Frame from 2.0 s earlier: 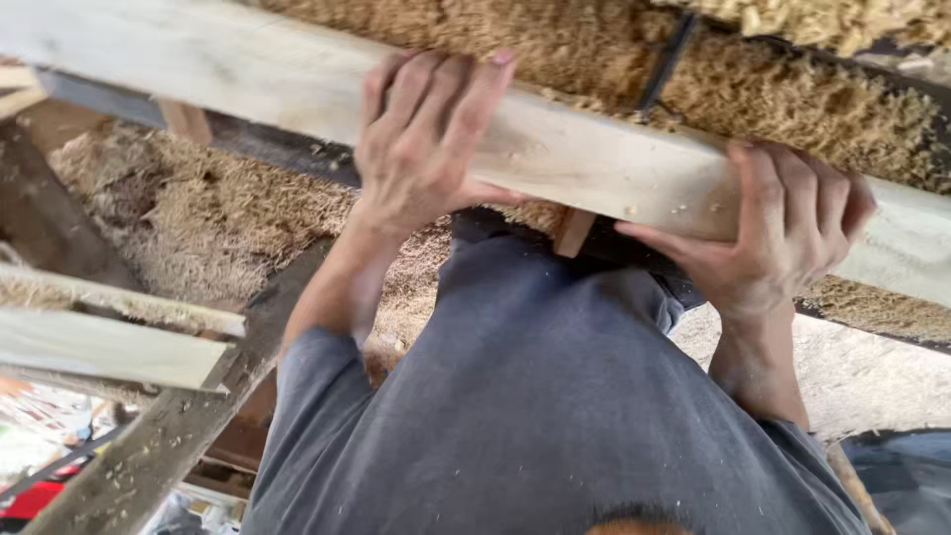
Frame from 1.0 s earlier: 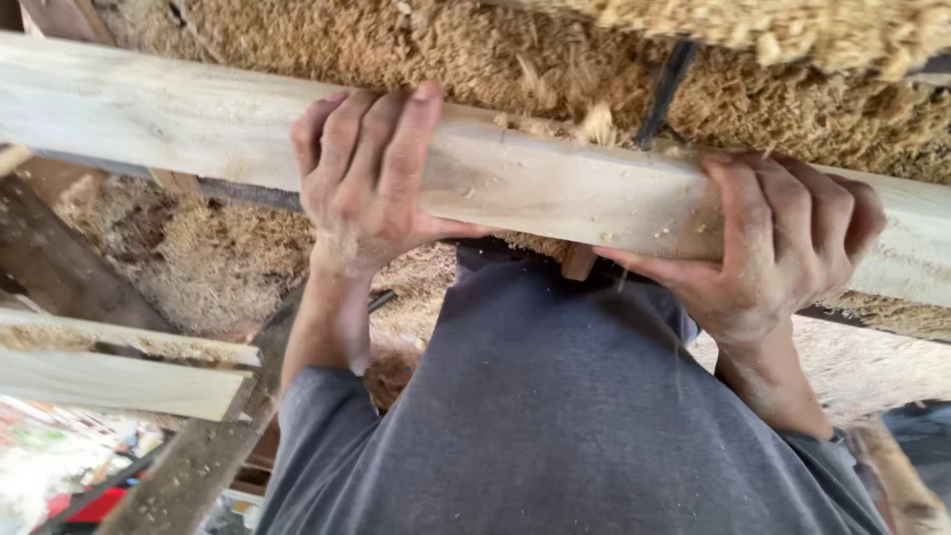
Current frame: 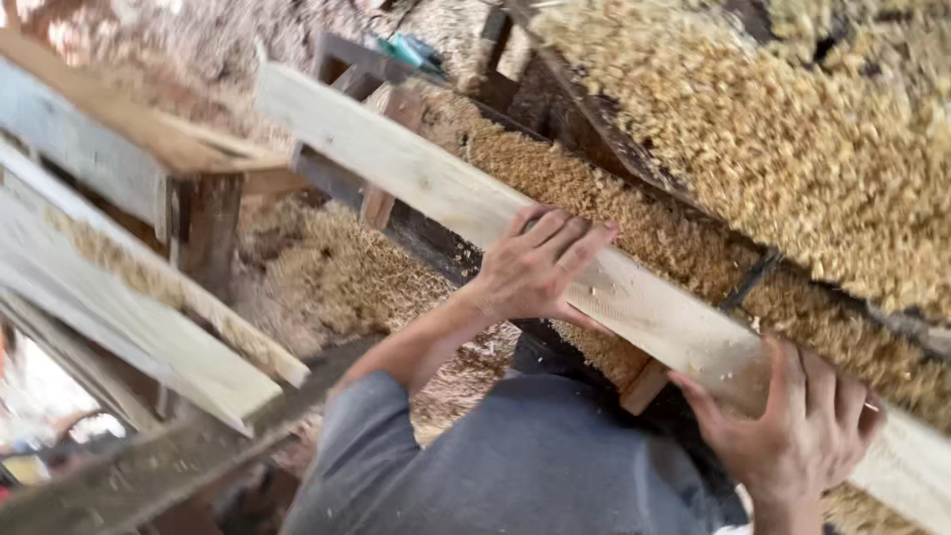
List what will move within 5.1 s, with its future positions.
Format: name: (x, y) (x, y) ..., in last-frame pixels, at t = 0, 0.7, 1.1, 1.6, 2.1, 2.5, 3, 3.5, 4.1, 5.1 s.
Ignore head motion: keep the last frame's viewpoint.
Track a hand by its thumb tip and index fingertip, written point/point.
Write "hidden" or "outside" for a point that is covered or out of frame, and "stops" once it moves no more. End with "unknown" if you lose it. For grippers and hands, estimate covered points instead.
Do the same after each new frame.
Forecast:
long pale wooden beam: (617, 294) (661, 318) (644, 311) (625, 308) (682, 351) (658, 343) (589, 326) (635, 391) (649, 373) (659, 333)
left hand: (600, 335)/(606, 222) (662, 367)/(676, 255) (629, 351)/(637, 240) (598, 334)/(598, 231) (680, 383)/(689, 280) (640, 344)/(654, 263) (515, 310)/(490, 220) (416, 254)/(408, 235) (476, 277)/(470, 246) (474, 236)/(476, 201)
right hand: (685, 377)/(778, 348) (763, 412)/(865, 388) (710, 395)/(810, 363) (676, 390)/(763, 354) (761, 461)/(861, 429) (722, 441)/(828, 410) (708, 439)/(791, 400) outside/(851, 501) (795, 476)/(838, 465) (822, 435)/(848, 433)

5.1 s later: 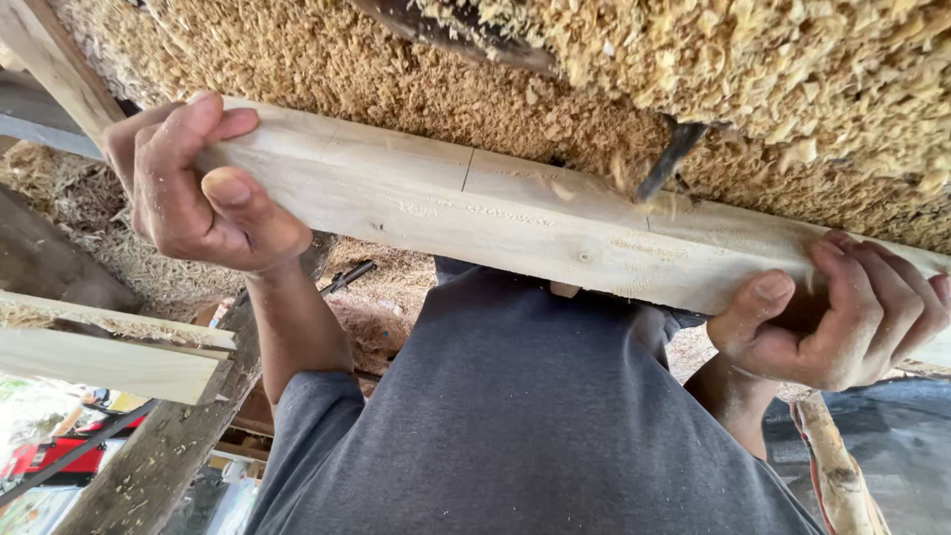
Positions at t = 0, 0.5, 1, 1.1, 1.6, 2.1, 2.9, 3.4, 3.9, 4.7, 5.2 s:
long pale wooden beam: (565, 223) (569, 195) (554, 244) (562, 238) (569, 230) (572, 223) (577, 245) (577, 232) (578, 216) (582, 238) (587, 220)
left hand: (229, 189)/(211, 101) (198, 143)/(192, 45) (258, 221)/(274, 169) (249, 223)/(270, 163) (243, 237)/(260, 153) (229, 222)/(248, 136) (262, 232)/(279, 169) (257, 236)/(269, 155) (241, 221)/(257, 127) (274, 256)/(285, 168) (262, 247)/(273, 143)
right hand: (785, 272)/(818, 250) (819, 246)/(849, 224) (795, 268)/(804, 250) (805, 274)/(812, 258) (819, 278)/(825, 261) (822, 285)/(832, 256) (840, 279)/(833, 257) (860, 281)/(844, 258) (871, 275)/(856, 249) (885, 287)/(864, 262) (898, 280)/(876, 255)

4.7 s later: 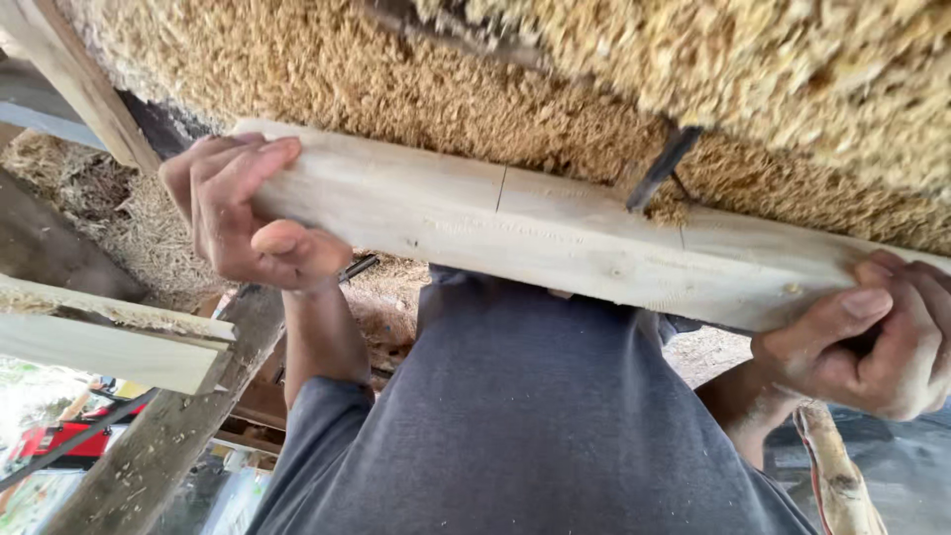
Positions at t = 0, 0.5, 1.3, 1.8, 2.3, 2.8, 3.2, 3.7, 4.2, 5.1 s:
long pale wooden beam: (580, 238) (584, 220) (574, 240) (586, 228) (586, 207) (588, 240) (599, 236) (599, 213) (594, 258) (600, 233)
left hand: (269, 249)/(283, 161) (256, 240)/(271, 136) (299, 251)/(304, 164) (288, 251)/(293, 150) (253, 198)/(272, 103) (312, 253)/(314, 166) (306, 249)/(309, 154) (293, 223)/(295, 123) (330, 257)/(337, 180) (323, 258)/(325, 164)
right hand: (888, 295)/(869, 269) (902, 288)/(881, 263) (904, 295)/(878, 272) (905, 302)/(875, 269) (927, 281)/(890, 262) (906, 301)/(878, 273) (922, 296)/(888, 269) (943, 285)/(908, 254) (920, 296)/(891, 273) (940, 314)/(904, 281)

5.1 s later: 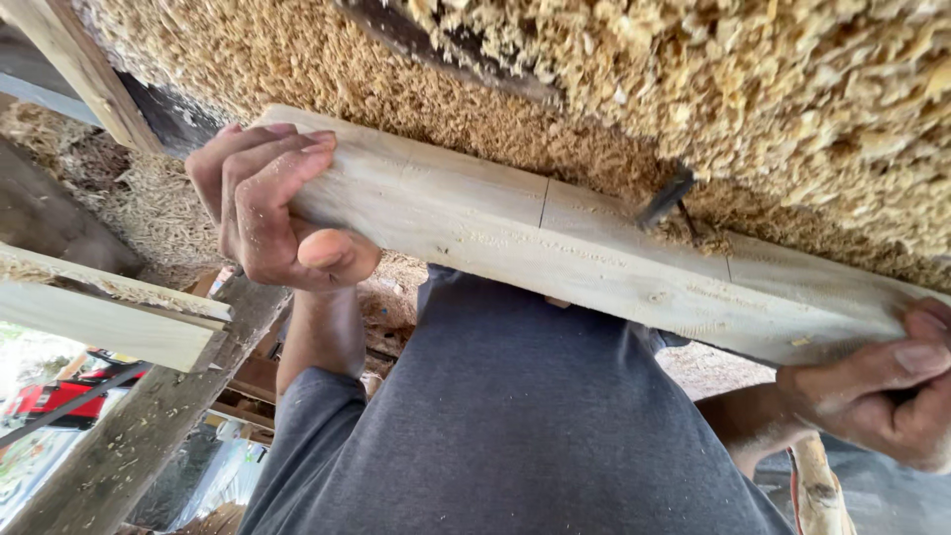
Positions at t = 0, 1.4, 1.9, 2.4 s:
long pale wooden beam: (602, 253) (590, 255) (596, 247) (589, 226)
left hand: (317, 266)/(325, 164) (340, 268)/(341, 176) (331, 272)/(335, 170) (305, 246)/(318, 118)

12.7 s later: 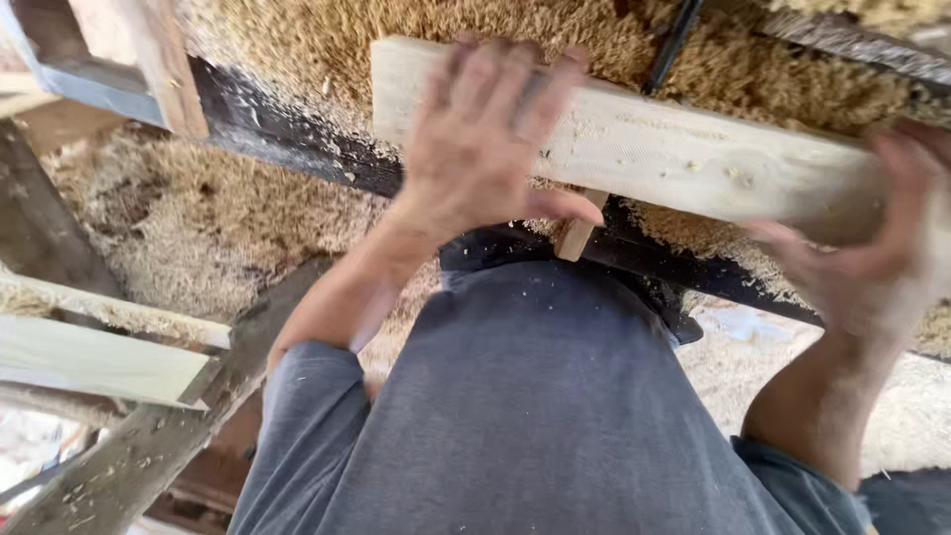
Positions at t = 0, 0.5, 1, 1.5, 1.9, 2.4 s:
long pale wooden beam: (654, 152) (654, 176) (628, 188) (618, 215) (598, 191) (599, 173)
left hand: (574, 196)/(534, 45) (574, 216)/(546, 92) (561, 227)/(535, 112) (537, 217)/(508, 108) (512, 212)/(484, 90) (526, 201)/(504, 87)
right hand: (757, 240)/(879, 181) (724, 234)/(849, 163) (711, 275)/(826, 208) (677, 275)/(794, 215) (659, 257)/(775, 191) (672, 267)/(796, 197)

